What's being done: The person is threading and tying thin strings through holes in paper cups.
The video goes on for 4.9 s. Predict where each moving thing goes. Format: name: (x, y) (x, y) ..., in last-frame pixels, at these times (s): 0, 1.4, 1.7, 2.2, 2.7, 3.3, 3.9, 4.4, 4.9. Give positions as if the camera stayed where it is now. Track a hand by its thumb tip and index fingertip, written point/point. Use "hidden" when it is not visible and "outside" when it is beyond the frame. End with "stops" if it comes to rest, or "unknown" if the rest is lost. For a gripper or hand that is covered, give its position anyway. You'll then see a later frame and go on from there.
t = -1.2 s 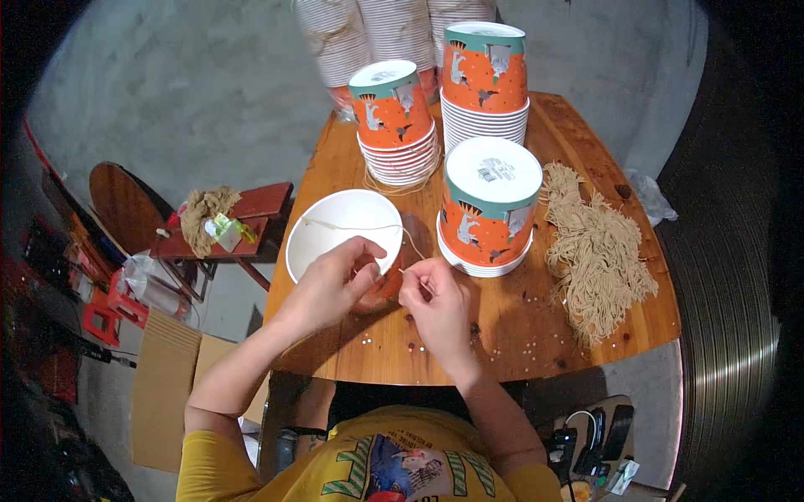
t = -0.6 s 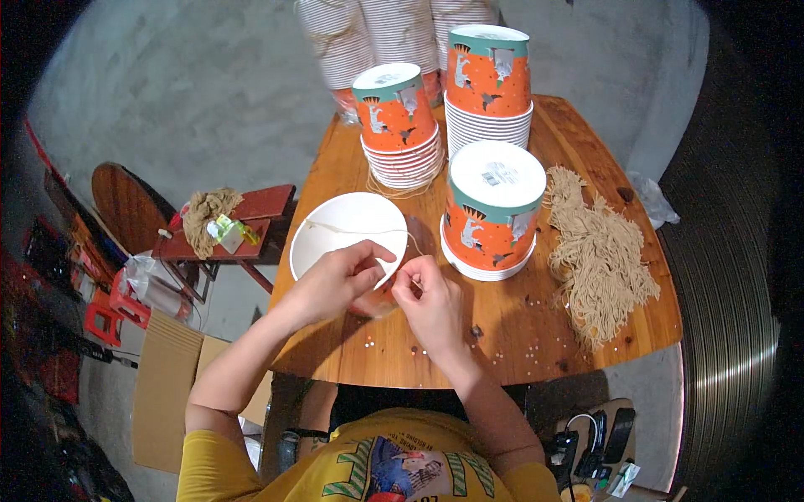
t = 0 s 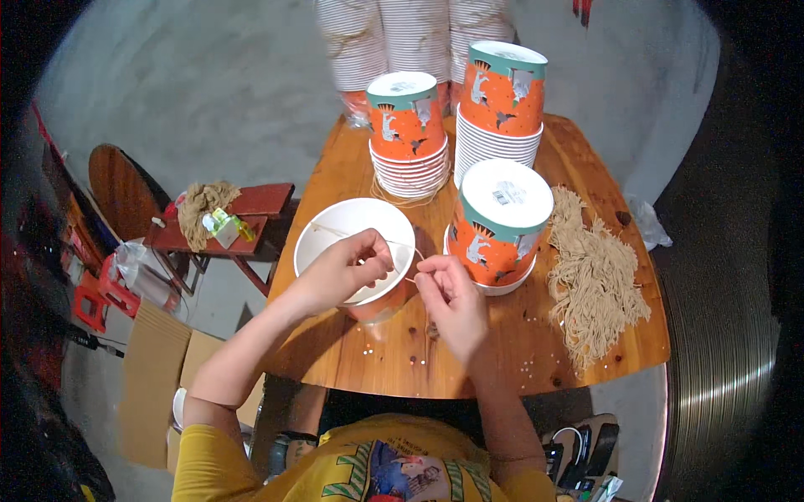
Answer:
orange paper cup with white interior: (357, 254) (366, 261) (366, 260) (372, 264) stops
thin tan string: (397, 243) (393, 242) (398, 246) (365, 247) (363, 249) (371, 244) (365, 245) (374, 251) (368, 248)
left hand: (390, 263)/(386, 264) (423, 276)/(424, 281) (423, 277)/(424, 284) (420, 279)/(427, 282) (412, 276)/(423, 277) (408, 290)/(421, 273) (406, 291)/(407, 285) (411, 289)/(406, 287) (409, 286)/(408, 278)
right hand: (415, 278)/(419, 269) (427, 248)/(421, 242) (441, 265)/(440, 258) (417, 294)/(426, 289) (426, 298)/(424, 290) (425, 293)/(432, 283) (422, 288)/(425, 289) (419, 298)/(425, 291) (426, 290)/(428, 289)

